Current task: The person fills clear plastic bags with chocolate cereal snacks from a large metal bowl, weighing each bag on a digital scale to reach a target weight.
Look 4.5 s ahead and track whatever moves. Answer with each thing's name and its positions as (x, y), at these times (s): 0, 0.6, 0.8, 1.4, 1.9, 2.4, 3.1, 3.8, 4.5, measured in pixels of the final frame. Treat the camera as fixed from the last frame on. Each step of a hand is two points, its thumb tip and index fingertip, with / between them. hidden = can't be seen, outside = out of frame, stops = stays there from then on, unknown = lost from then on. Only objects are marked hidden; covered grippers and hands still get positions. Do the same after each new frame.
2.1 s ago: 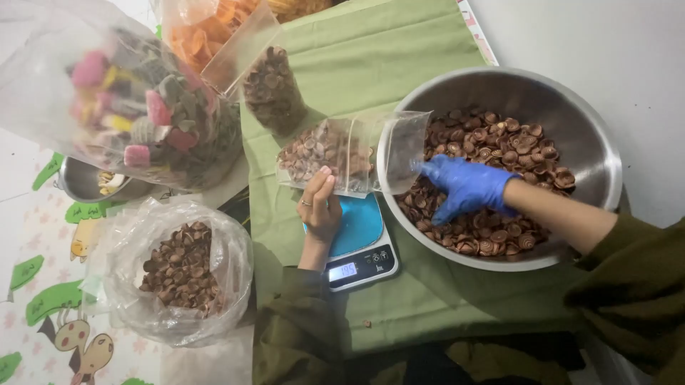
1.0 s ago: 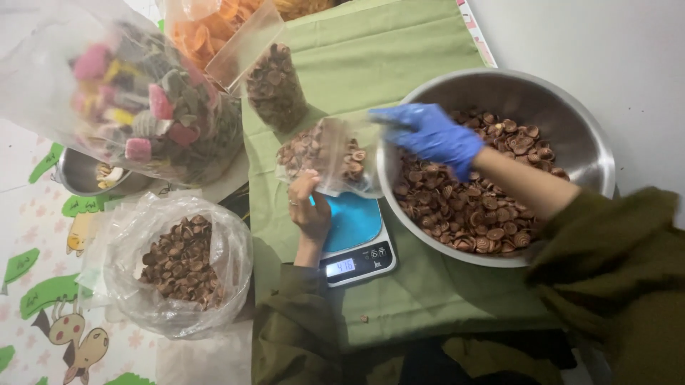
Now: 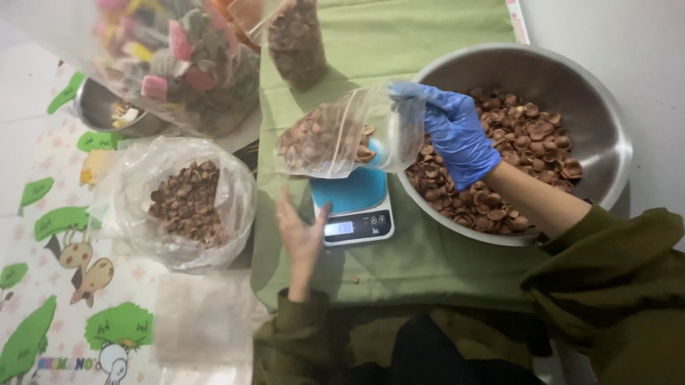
clear zip bag of chocolate cereal: (342, 134) (389, 115) (383, 113) (372, 115) (358, 100) (372, 128) stops
digital scale with blue top: (352, 200) (318, 189) (302, 193) (294, 192) stops
left hand: (330, 204)/(284, 186) (296, 191)/(291, 184) (273, 197)/(267, 178) (332, 165)/(325, 121) (328, 145)/(339, 117) (333, 148)/(342, 135) (337, 149)/(345, 133) (339, 151)/(347, 135) (343, 149)/(347, 137)
right hand: (406, 99)/(398, 85) (473, 51)/(426, 34) (429, 50)/(411, 34) (409, 82)/(406, 66) (422, 77)/(414, 68) (443, 133)/(443, 85) (427, 179)/(416, 164) (450, 91)/(446, 115) (442, 119)/(435, 125)

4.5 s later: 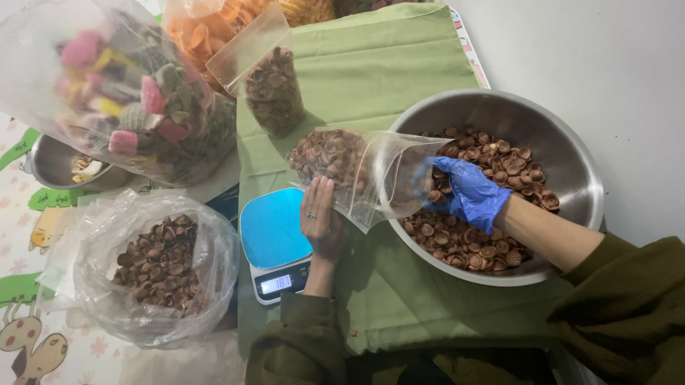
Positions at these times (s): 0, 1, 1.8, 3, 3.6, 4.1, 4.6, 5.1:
handful of chocolate cereal: (438, 184) (435, 186) (435, 188) (483, 175) (455, 173) (444, 176) (421, 176) hidden
right hand: (426, 160)/(419, 165) (421, 166)/(419, 172) (426, 164)/(420, 171) (516, 161)/(498, 150) (503, 172)/(482, 155) (478, 151)/(456, 145) (470, 167)/(441, 153) (462, 210)/(455, 177)

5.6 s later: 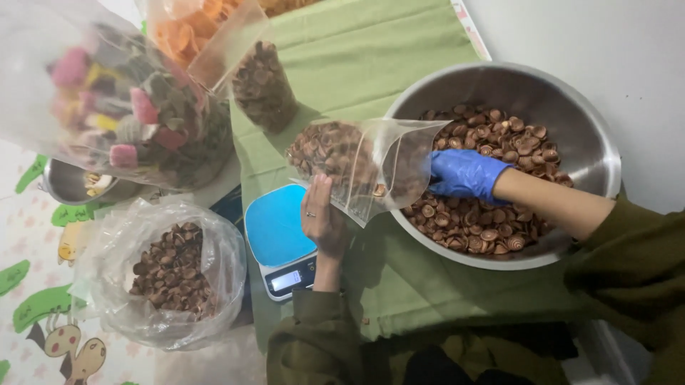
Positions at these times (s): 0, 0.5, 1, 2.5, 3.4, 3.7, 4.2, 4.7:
right hand: (422, 193)/(426, 178) (429, 208)/(428, 182) (430, 205)/(428, 185) (428, 205)/(423, 179) (432, 205)/(426, 185) (430, 210)/(421, 186) (414, 211)/(413, 188) (434, 230)/(433, 207)

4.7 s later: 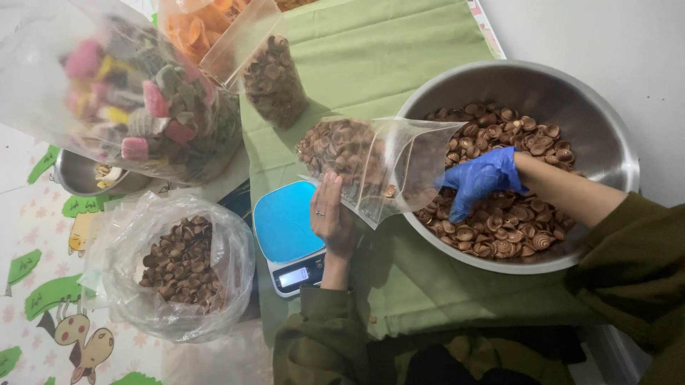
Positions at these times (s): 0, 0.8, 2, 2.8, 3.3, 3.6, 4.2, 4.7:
handful of chocolate cereal: hidden (456, 171) (462, 160) hidden hidden hidden (392, 180) (402, 185)
right hand: (443, 230)/(442, 206) (431, 163)/(429, 158) (433, 130)/(431, 138) (476, 76)/(465, 103) (411, 176)/(418, 169) (388, 193)/(407, 177) (391, 191)/(405, 181) (487, 166)/(468, 169)

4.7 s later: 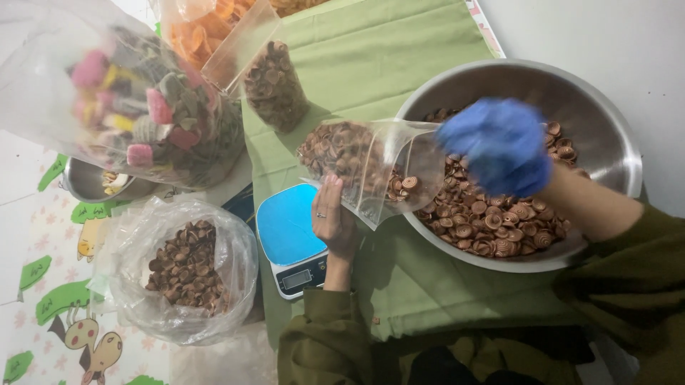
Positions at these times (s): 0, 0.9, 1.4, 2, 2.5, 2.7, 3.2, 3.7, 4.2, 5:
handful of chocolate cereal: hidden hidden hidden hidden (462, 169) (459, 162) (460, 158) (463, 150) (470, 139) (483, 128)
right hand: (483, 166)/(465, 169) (444, 211)/(440, 185) (434, 234)/(430, 191) (444, 224)/(423, 199) (440, 161)/(427, 149) (436, 140)/(429, 137) (437, 133)/(438, 137) (445, 128)/(438, 126) (452, 100)/(443, 121) (479, 78)/(471, 114)

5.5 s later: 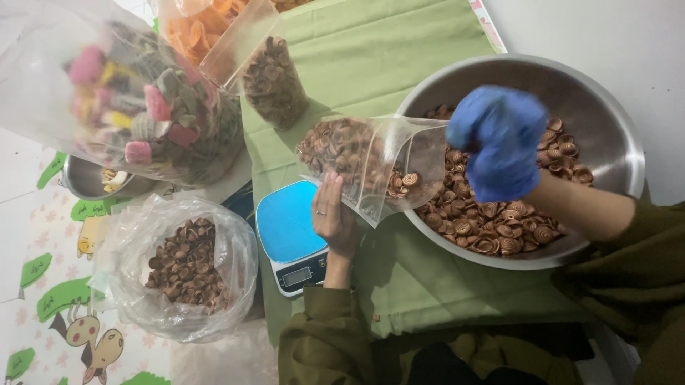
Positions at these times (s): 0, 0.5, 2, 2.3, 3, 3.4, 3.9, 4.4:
right hand: (487, 100)/(457, 132) (412, 171)/(418, 183) (435, 144)/(430, 158) (496, 55)/(475, 71) (446, 170)/(437, 120) (429, 180)/(418, 131) (439, 184)/(435, 143) (443, 163)/(432, 147)

